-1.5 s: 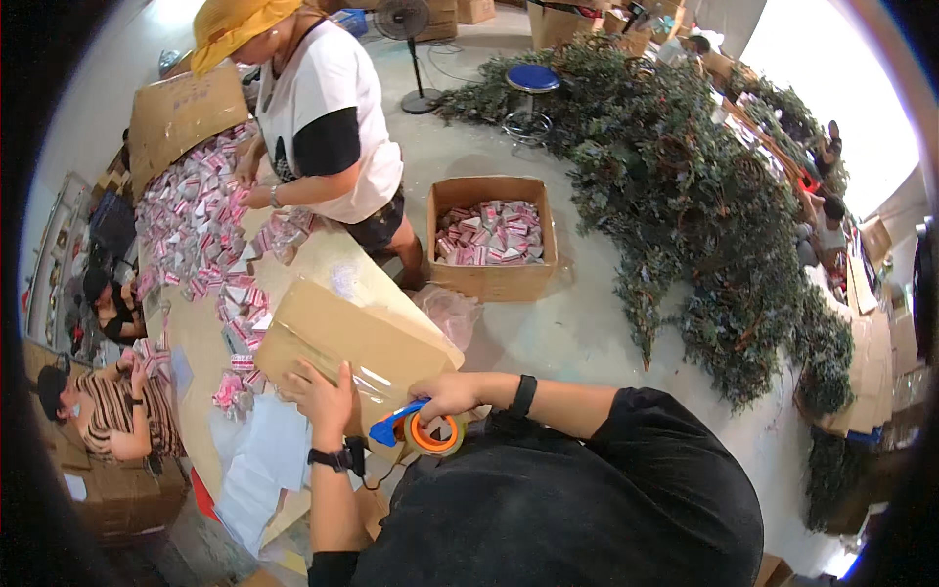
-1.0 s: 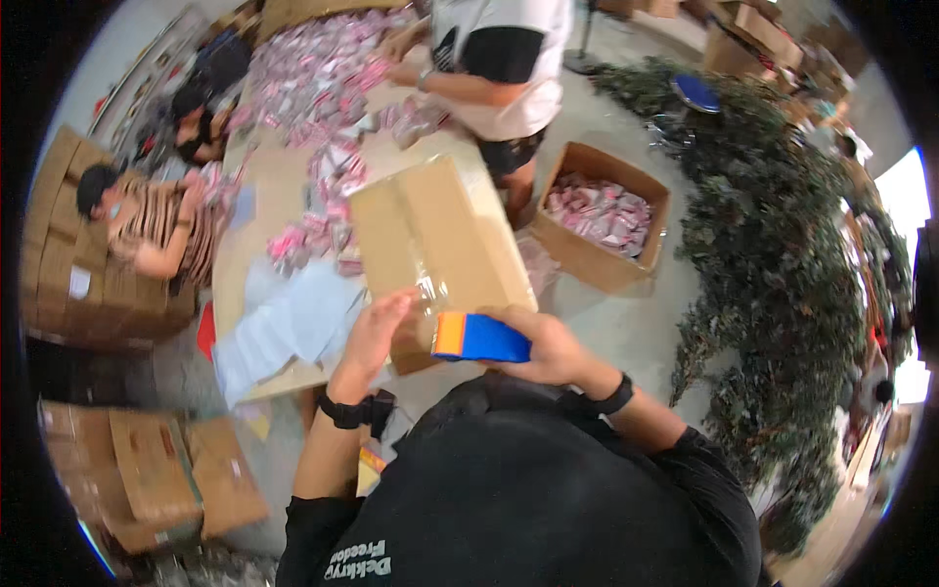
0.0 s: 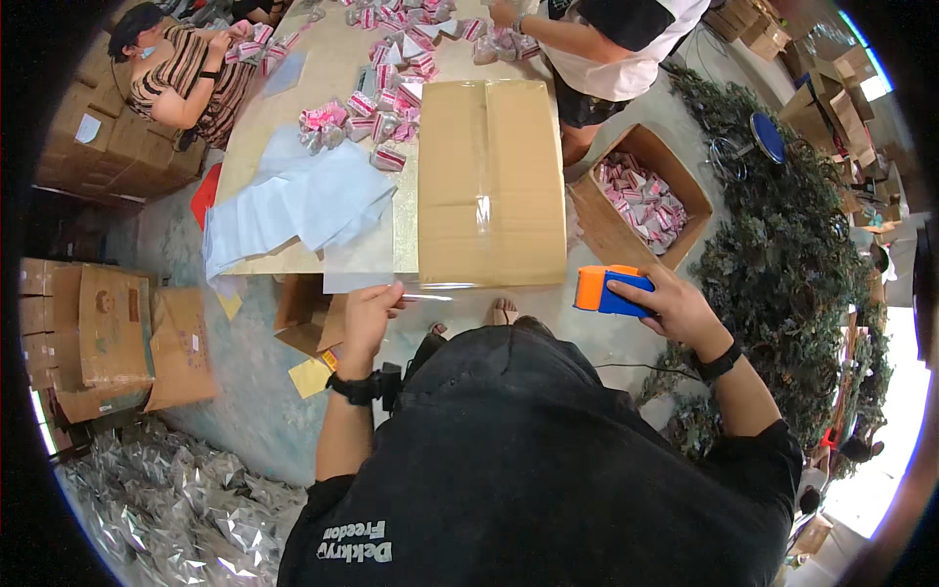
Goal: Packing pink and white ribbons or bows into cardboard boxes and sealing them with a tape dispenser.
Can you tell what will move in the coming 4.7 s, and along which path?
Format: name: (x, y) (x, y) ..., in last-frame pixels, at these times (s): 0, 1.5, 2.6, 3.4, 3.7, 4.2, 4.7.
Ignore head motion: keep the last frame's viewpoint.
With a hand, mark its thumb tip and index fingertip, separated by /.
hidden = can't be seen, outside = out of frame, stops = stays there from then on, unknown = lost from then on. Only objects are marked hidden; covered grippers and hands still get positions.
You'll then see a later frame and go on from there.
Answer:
taped cardboard box: (490, 183) (483, 183) (471, 195) (408, 459) (405, 555) (434, 564) (493, 585)
blue and orange tape dispenser: (613, 291) (545, 316) (547, 208) (563, 291) hidden hidden hidden
left hand: (397, 283)/(408, 296) (516, 279)/(480, 224) (382, 259)/(379, 248) (388, 419)/(349, 392) (423, 550)/(410, 536) (477, 579)/(468, 572) (557, 572)/(553, 573)
right hand: (645, 314)/(612, 283) (572, 340)/(549, 297) (540, 232)/(547, 208) (495, 253)/(464, 270) (423, 322)/(407, 314) (407, 529)/(412, 520) (495, 560)/(485, 561)

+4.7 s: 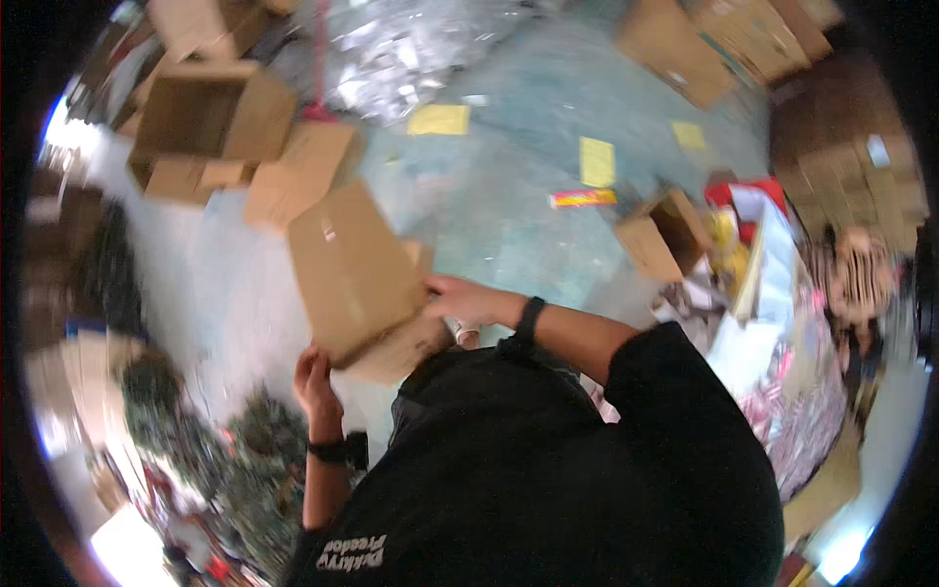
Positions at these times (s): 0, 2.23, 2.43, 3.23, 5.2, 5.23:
large open cardboard box: (210, 114) (210, 114) (210, 114) (196, 126) (103, 304) (101, 304)
left hand: (323, 360)/(321, 351) (402, 267)/(407, 277) (331, 234)/(339, 231) (336, 218)/(344, 222) (136, 319)/(135, 319) (132, 319)/(131, 319)
right hand: (429, 318)/(409, 285) (442, 92)/(444, 91) (422, 80)/(425, 81) (251, 101)/(262, 93) (122, 253)/(129, 247) (120, 253)/(127, 247)

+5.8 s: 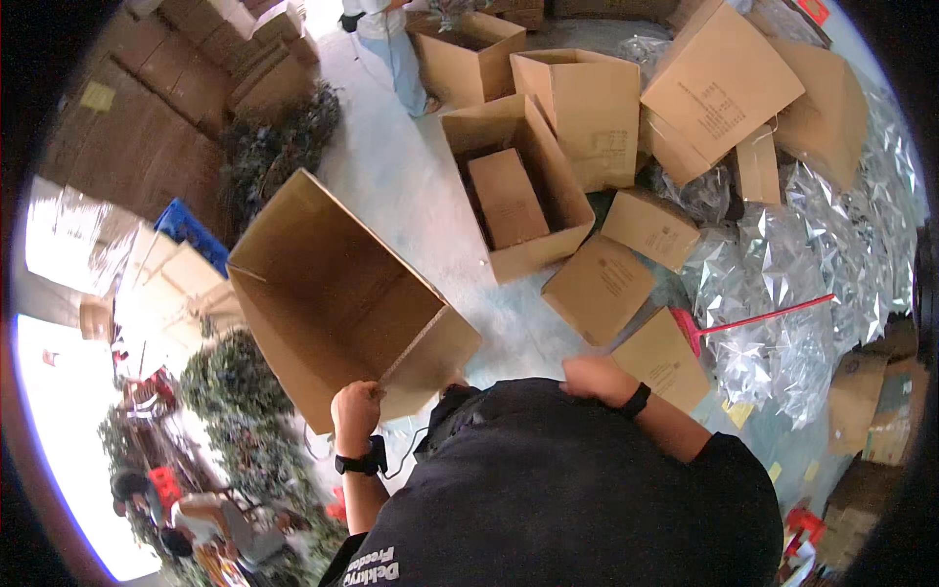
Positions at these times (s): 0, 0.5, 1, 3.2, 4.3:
taped cardboard box: (691, 552) (691, 552) (691, 552) (691, 552) outside
large open cardboard box: (349, 301) (364, 244) (344, 198) hidden hidden
left hand: (381, 391)/(377, 393) (343, 292)/(335, 294) (355, 222)/(347, 222) (582, 265)/(580, 256) outside
right hand: (561, 382)/(570, 375) (528, 287)/(537, 285) (556, 315)/(564, 321) (405, 455)/(403, 452) outside

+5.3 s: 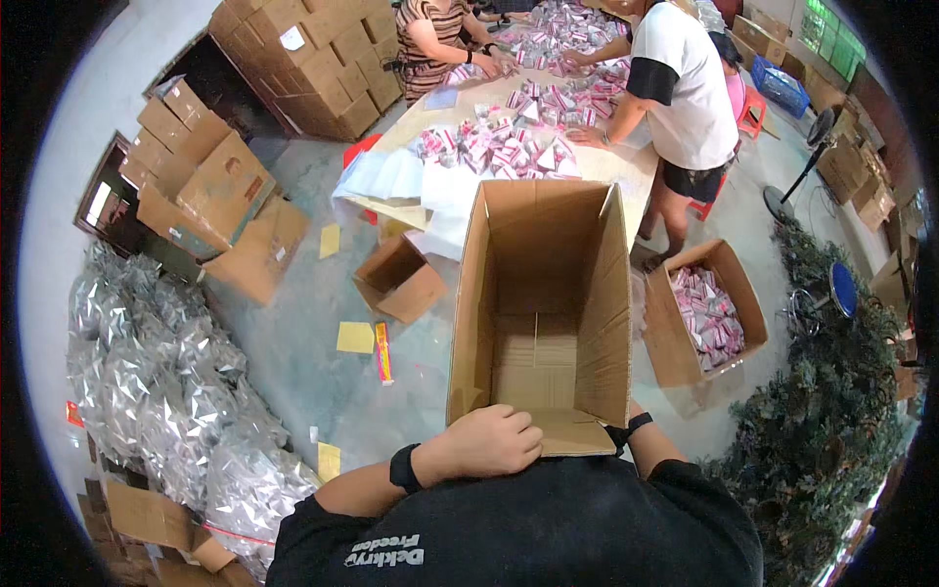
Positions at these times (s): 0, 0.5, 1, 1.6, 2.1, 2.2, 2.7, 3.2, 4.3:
taped cardboard box: (543, 316) (558, 253) (609, 248) (610, 270) (604, 259) (603, 255) (592, 242) (586, 195) (577, 221)
bunch of pink and white tagged ornaments: (437, 147) (437, 147) (437, 147) (451, 167) (440, 138) (442, 132) (443, 110) (555, 152) (540, 235)
bunch of pink and white tagged ornaments: hidden hidden hidden (477, 134) (477, 134) (477, 134) (477, 134) hidden (497, 162)
left hand: (523, 454)/(520, 447) (560, 326)/(554, 319) (465, 136)/(460, 140) (432, 157)/(435, 150) (431, 113)/(432, 112) (432, 105)/(432, 105) (435, 75)/(435, 72) (522, 77)/(536, 73) (484, 160)/(503, 148)
right hand: (602, 365)/(595, 373) (636, 280)/(617, 286) (626, 238)/(633, 218) (624, 237)/(639, 219) (629, 238)/(645, 222) (628, 237)/(644, 222) (617, 226)/(632, 217) (632, 201)/(626, 208) (617, 219)/(632, 225)

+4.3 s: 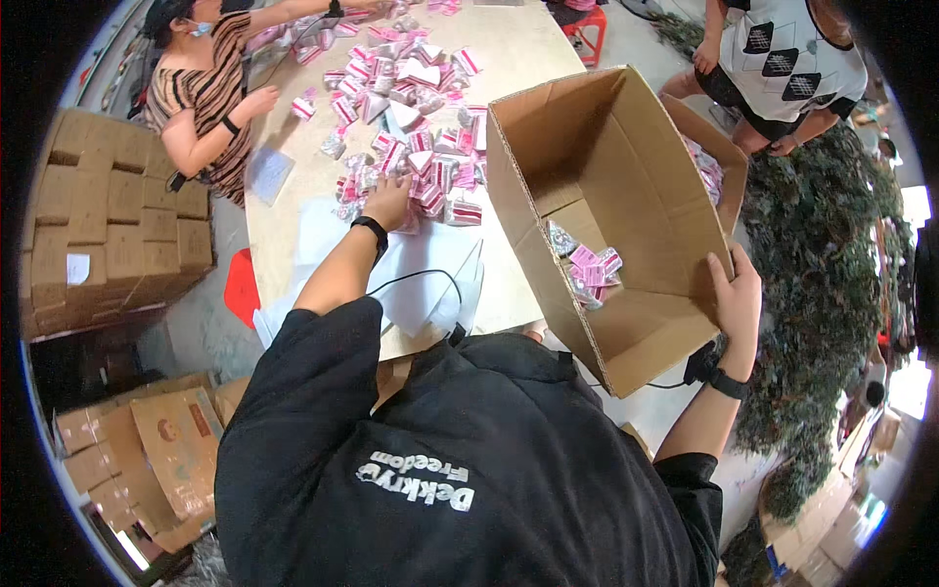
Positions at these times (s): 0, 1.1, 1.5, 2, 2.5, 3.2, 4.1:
taped cardboard box: (609, 227) (603, 229) (629, 259) (601, 230) (602, 224) (611, 220) (626, 336)
bunch of pink and white tagged ornaments: (414, 194) (328, 102) (600, 181) (556, 198) (556, 198) (556, 198) hidden
bunch of pink and white tagged ornaments: (357, 186) (357, 186) (357, 186) (357, 186) (373, 183) (360, 177) (715, 229)
left hand: (403, 207)/(409, 174) (256, 65)/(257, 31) (629, 130)/(619, 117) (430, 189)/(430, 183) (384, 191)/(359, 173) (344, 170)/(333, 163) (674, 83)/(663, 24)
right hand: (715, 255)/(720, 243) (721, 262)/(725, 248) (717, 259)/(722, 245) (735, 322)/(749, 301) (685, 320)/(715, 295) (680, 314)/(708, 293) (690, 293)/(726, 262)

